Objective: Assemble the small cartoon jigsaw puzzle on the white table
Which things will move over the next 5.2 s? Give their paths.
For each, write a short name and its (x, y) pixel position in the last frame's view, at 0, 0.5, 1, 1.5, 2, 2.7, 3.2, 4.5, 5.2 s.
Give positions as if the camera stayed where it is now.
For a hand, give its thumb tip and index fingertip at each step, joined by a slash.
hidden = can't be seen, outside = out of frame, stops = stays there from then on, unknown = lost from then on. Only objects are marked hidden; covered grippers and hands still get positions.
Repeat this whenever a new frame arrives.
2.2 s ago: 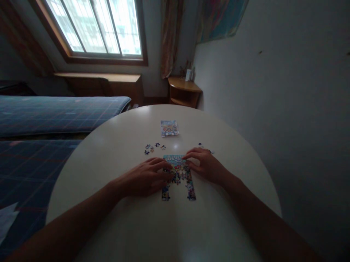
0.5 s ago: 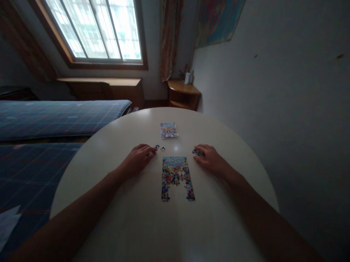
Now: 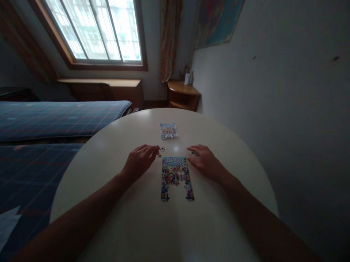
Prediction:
yellowish jigsaw piece: (159, 154) (170, 169) (180, 170) (180, 170) (181, 170) (182, 170) (181, 171) hidden hidden
left hand: (157, 152)/(158, 151) (168, 167)/(171, 165) (171, 172)/(175, 169) (173, 184)/(181, 176) (174, 190)/(183, 177) (174, 194)/(185, 176) (162, 164)/(165, 160) (152, 163)/(157, 157) (153, 156)/(156, 154)
right hand: (188, 159)/(186, 150) (173, 169)/(169, 169) (183, 171)/(183, 170) (184, 173)/(181, 171) (186, 172)/(182, 173) (188, 173)/(182, 175) (201, 155)/(198, 148) (208, 161)/(205, 154) (208, 157)/(205, 156)

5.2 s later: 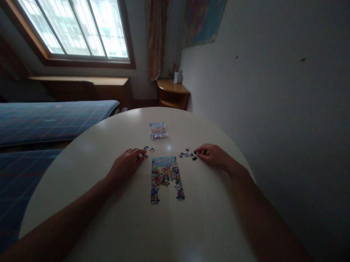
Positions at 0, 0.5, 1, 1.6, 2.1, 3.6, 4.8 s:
multicolored jigsaw piece: hidden hidden hidden hidden (181, 149) (161, 166) (160, 166)
left hand: (142, 157)/(145, 155) (143, 157)/(147, 153) (143, 156)/(146, 154) (144, 159)/(147, 156) (154, 162)/(155, 159) (160, 170)/(160, 176) (158, 166)/(156, 173)
right hand: (198, 154)/(194, 154) (189, 155)/(186, 152) (182, 157)/(182, 154) (184, 150)/(184, 151) (179, 149)/(179, 151) (163, 165)/(162, 157) (161, 173)/(162, 166)

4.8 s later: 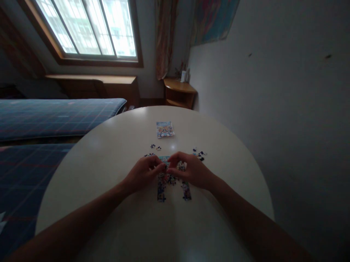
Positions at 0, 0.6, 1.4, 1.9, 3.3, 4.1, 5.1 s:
partly assembled cartoon jigsaw puzzle: (173, 177) (173, 177) (173, 177) (173, 177) (174, 175) (173, 166) (173, 166)
multicolored jigsaw piece: (167, 164) (168, 167) (178, 175) (179, 176) (179, 177) hidden hidden
left hand: (165, 165)/(163, 172) (167, 166)/(165, 174) (166, 185)/(174, 182) (168, 200)/(181, 183) (166, 184)/(174, 164) (147, 159)/(148, 156) (147, 150)/(149, 149)
right hand: (168, 172)/(169, 165) (169, 173)/(171, 169) (182, 186)/(181, 182) (187, 180)/(186, 180) (195, 158)/(193, 146) (198, 155)/(195, 148) (204, 155)/(200, 151)

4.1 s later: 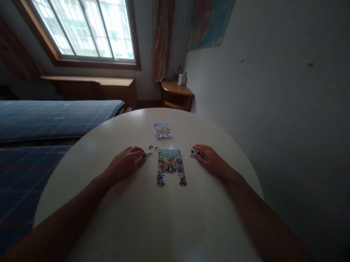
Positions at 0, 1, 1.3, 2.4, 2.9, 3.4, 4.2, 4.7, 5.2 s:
dark patterned jigsaw piece: (149, 154) (149, 154) (149, 154) (149, 154) (149, 154) (148, 157) (168, 165) (171, 170) (171, 172)
left hand: (145, 159)/(146, 157) (145, 151)/(147, 150) (144, 151)/(148, 147) (138, 156)/(139, 155) (139, 157)/(138, 155) (148, 158)/(150, 156) (165, 167)/(163, 165) (167, 169)/(167, 167) (165, 176)/(170, 174)
right hand: (195, 155)/(192, 148) (201, 155)/(197, 152) (204, 157)/(201, 151) (200, 153)/(199, 152) (200, 153)/(201, 153) (200, 152)/(200, 152) (174, 169)/(172, 162) (175, 174)/(174, 171) (175, 176)/(174, 171)

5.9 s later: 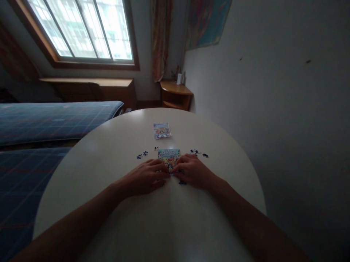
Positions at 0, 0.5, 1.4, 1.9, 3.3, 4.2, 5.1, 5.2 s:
light blue jigsaw piece: (190, 155) (190, 155) (190, 155) (190, 155) (188, 156) (186, 157) (184, 159) (181, 159)
left hand: (165, 181)/(170, 179) (164, 181)/(170, 179) (141, 158)/(143, 152) (140, 158)/(143, 154) (157, 168)/(161, 163) (156, 167)/(159, 158) (159, 172)/(164, 163) (159, 176)/(166, 166)
right hand: (174, 174)/(173, 173) (177, 173)/(177, 172) (201, 156)/(198, 152) (201, 156)/(198, 156) (187, 158)/(187, 155) (187, 159)/(185, 156) (188, 162)/(182, 158) (185, 162)/(180, 159)

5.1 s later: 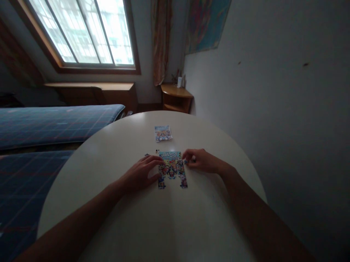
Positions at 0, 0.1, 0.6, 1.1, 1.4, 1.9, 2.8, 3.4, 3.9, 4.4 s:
light blue jigsaw piece: (185, 161) (182, 161) (172, 177) (172, 179) stops
left hand: (160, 175)/(165, 166) (161, 178)/(167, 168) (163, 185)/(170, 177) (163, 198)/(177, 183) (165, 199)/(175, 185) (166, 202)/(177, 184) (147, 162)/(147, 156) (150, 163)/(151, 157) (158, 170)/(162, 162) (159, 171)/(163, 163)
right hand: (189, 164)/(183, 160) (187, 164)/(181, 161) (175, 184)/(170, 179) (183, 174)/(180, 170) (184, 174)/(181, 170) (200, 162)/(198, 158) (207, 156)/(202, 153) (194, 154)/(194, 151) (194, 155)/(193, 152) (194, 156)/(193, 154)

